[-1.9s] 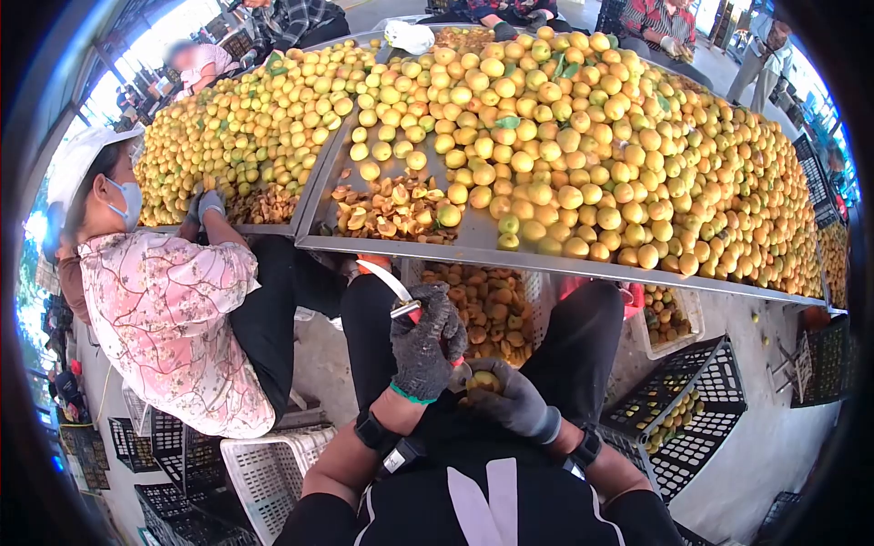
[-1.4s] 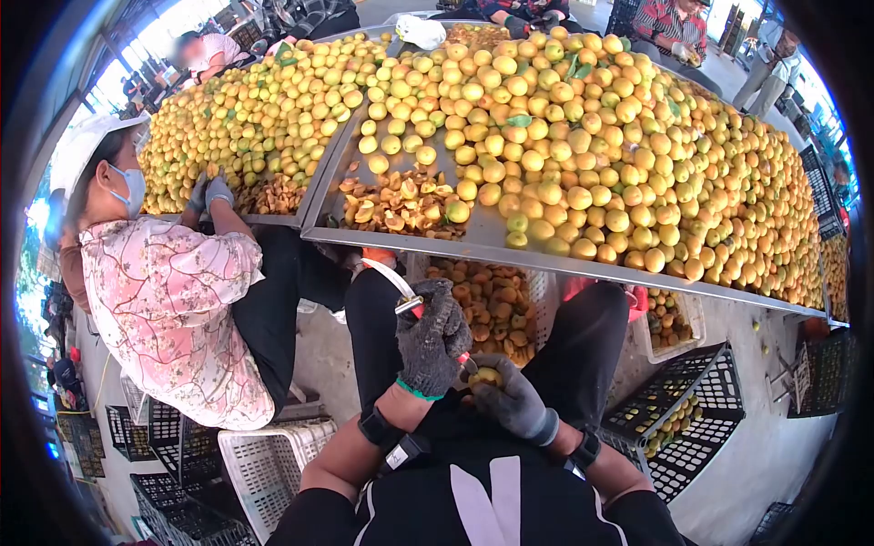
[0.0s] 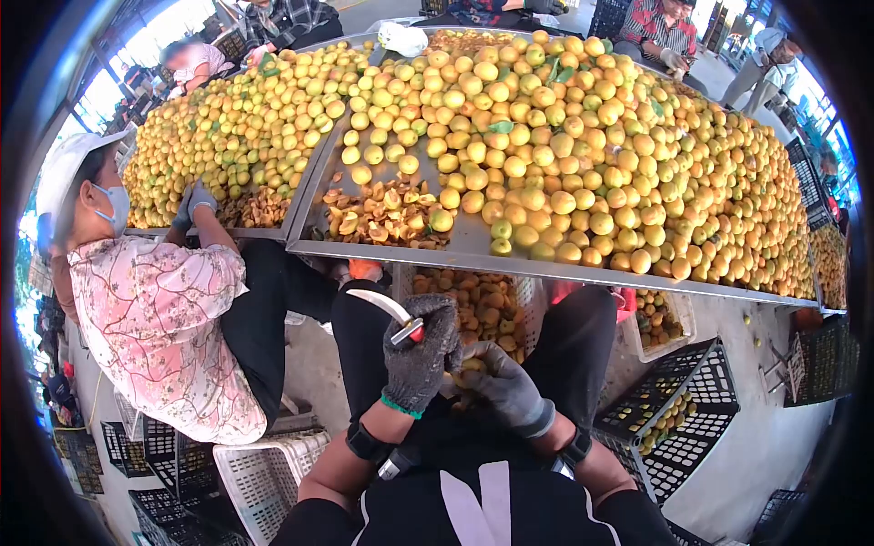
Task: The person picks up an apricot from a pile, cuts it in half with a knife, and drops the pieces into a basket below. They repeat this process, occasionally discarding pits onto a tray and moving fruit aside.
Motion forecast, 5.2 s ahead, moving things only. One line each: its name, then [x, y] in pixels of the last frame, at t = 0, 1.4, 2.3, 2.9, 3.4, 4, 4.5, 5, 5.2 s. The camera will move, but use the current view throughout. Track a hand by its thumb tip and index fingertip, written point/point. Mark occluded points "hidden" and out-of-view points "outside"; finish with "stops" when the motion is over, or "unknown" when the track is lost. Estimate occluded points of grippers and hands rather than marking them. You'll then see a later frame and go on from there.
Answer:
curved knife with red handle: [402, 318] [465, 359] [467, 355] [480, 344] [481, 347] [483, 352] [458, 331] [371, 268] [333, 271]
yellow-green apricot: [472, 369] [527, 347] [496, 353] [503, 335] [500, 332] [501, 341] [489, 346] hidden hidden
left hand: [450, 316]/[445, 304] [466, 383]/[456, 352] [461, 402]/[458, 359] [463, 365]/[467, 333] [471, 372]/[478, 329] [486, 373]/[489, 336] [462, 370]/[466, 359] [396, 302]/[396, 281] [354, 296]/[359, 274]
right hand: [468, 372]/[461, 358] [532, 351]/[516, 315] [484, 364]/[490, 322] [502, 336]/[493, 315] [525, 338]/[502, 323] [495, 354]/[486, 327] [492, 351]/[491, 311] [500, 327]/[495, 315] [461, 326]/[452, 321]

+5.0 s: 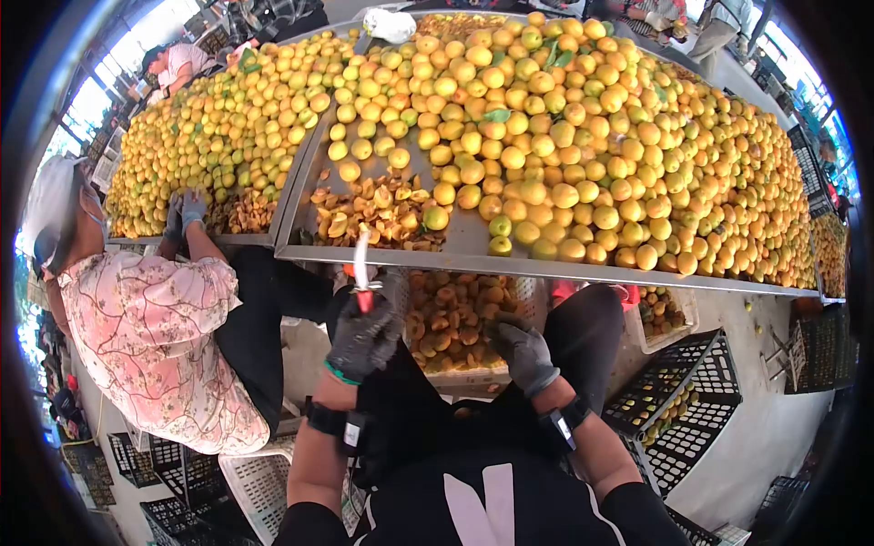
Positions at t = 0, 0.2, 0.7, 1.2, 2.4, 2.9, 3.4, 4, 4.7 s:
curved knife with red handle: [362, 277] [322, 281] [289, 313] [293, 307] [313, 301] [324, 295] [451, 335] [425, 336] [432, 335]
cut apricot piece: hidden hidden hidden hidden hidden [419, 312] [472, 332] hidden hidden
left hand: [390, 312]/[390, 289] [345, 308]/[350, 282] [302, 334]/[313, 317] [308, 331]/[316, 310] [330, 325]/[341, 306] [346, 317]/[355, 295] [467, 360]/[462, 325] [450, 367]/[447, 340] [447, 359]/[449, 340]
right hand: [501, 329]/[496, 317] [460, 329]/[451, 324] [415, 350]/[410, 335] [423, 347]/[424, 343] [417, 347]/[423, 346] [426, 305]/[414, 303] [469, 335]/[459, 330] [514, 356]/[503, 342] [493, 375]/[481, 359]

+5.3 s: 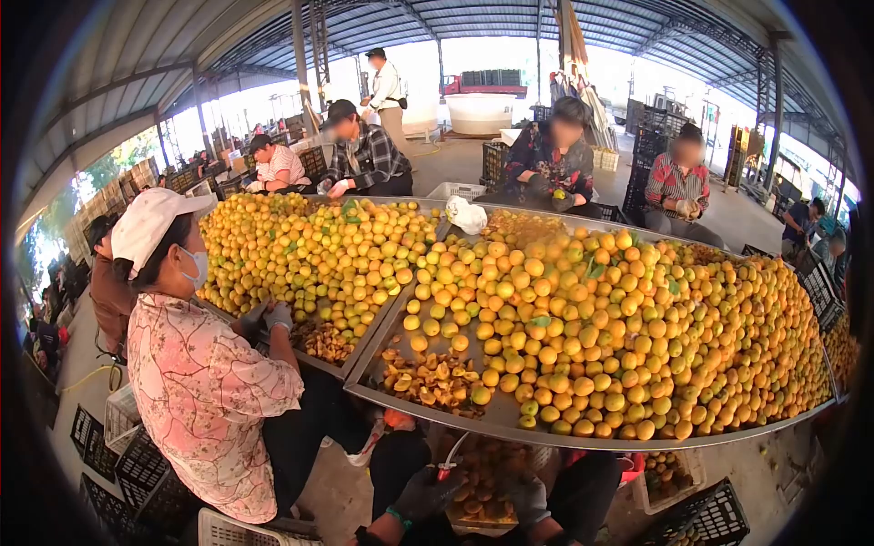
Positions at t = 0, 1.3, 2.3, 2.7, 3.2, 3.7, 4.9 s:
curved knife with red handle: [448, 463] [431, 457] [412, 433] stops
greenish apricot with a blush: [481, 393] [481, 393] [481, 393] [481, 393] [481, 393] [481, 393] [524, 414]
left hand: [460, 480]/[460, 473] [439, 482]/[441, 469] [420, 451]/[425, 447] [423, 451]/[433, 445] [417, 449]/[433, 438] stops
right hand: [508, 480]/[505, 473] [497, 466]/[495, 459] [543, 437]/[550, 426] [508, 411]/[516, 402] [513, 421]/[512, 407] [497, 394]/[490, 377] [518, 394]/[525, 374]

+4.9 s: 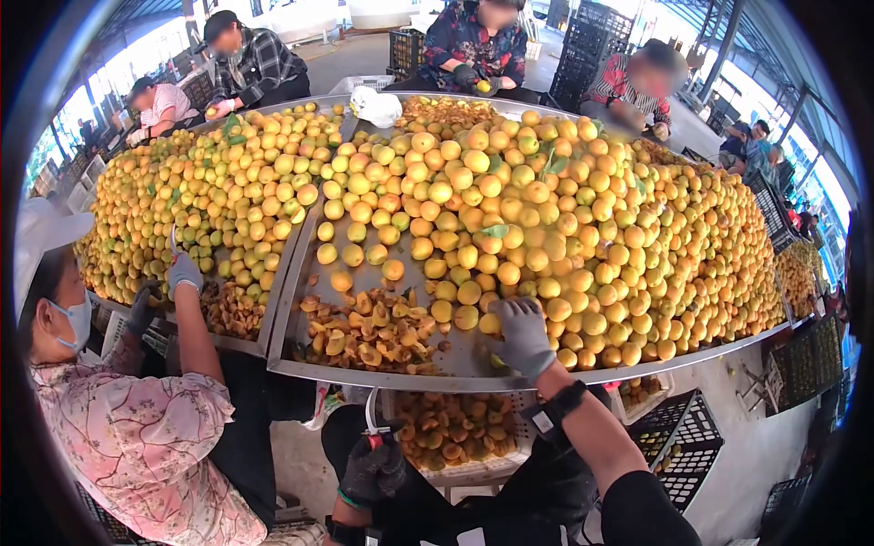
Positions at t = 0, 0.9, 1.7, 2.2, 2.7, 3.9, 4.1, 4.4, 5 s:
curved knife with red handle: [373, 426] [434, 445] [432, 433] [402, 453] [352, 438] [333, 351] [343, 346] [359, 343] [486, 474]
large orange-yellow apricot: hidden hidden hidden hidden hidden [356, 210] [365, 226] [382, 241] [533, 470]
left hand: [384, 449]/[399, 425] [445, 467]/[440, 453] [441, 462]/[447, 442] [431, 472]/[427, 456] [380, 454]/[378, 448] [339, 350]/[345, 353] [356, 352]/[361, 359] [381, 362]/[388, 359] [496, 491]/[489, 469]
right hand: [488, 338]/[492, 309] [479, 457]/[474, 437] [485, 454]/[468, 451] [477, 425]/[474, 388] [479, 359]/[487, 331] [366, 225]/[354, 204] [376, 236]/[371, 214] [388, 253]/[388, 234] [520, 492]/[522, 451]

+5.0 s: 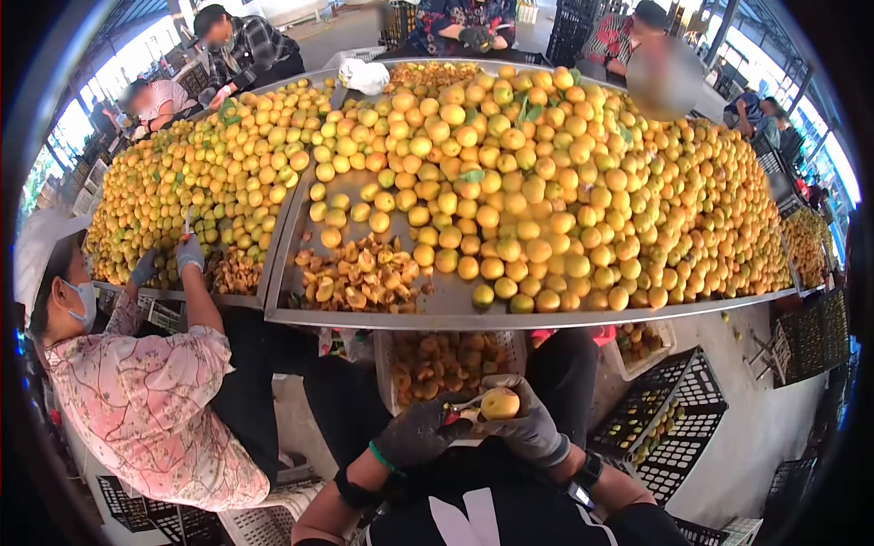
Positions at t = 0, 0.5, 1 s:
large orange-yellow apricot: [500, 403] [489, 426] [497, 405]
left hand: [467, 427]/[461, 404] [469, 449]/[464, 430] [455, 429]/[442, 413]
right hand: [485, 425]/[490, 383] [474, 450]/[484, 404] [491, 431]/[488, 382]

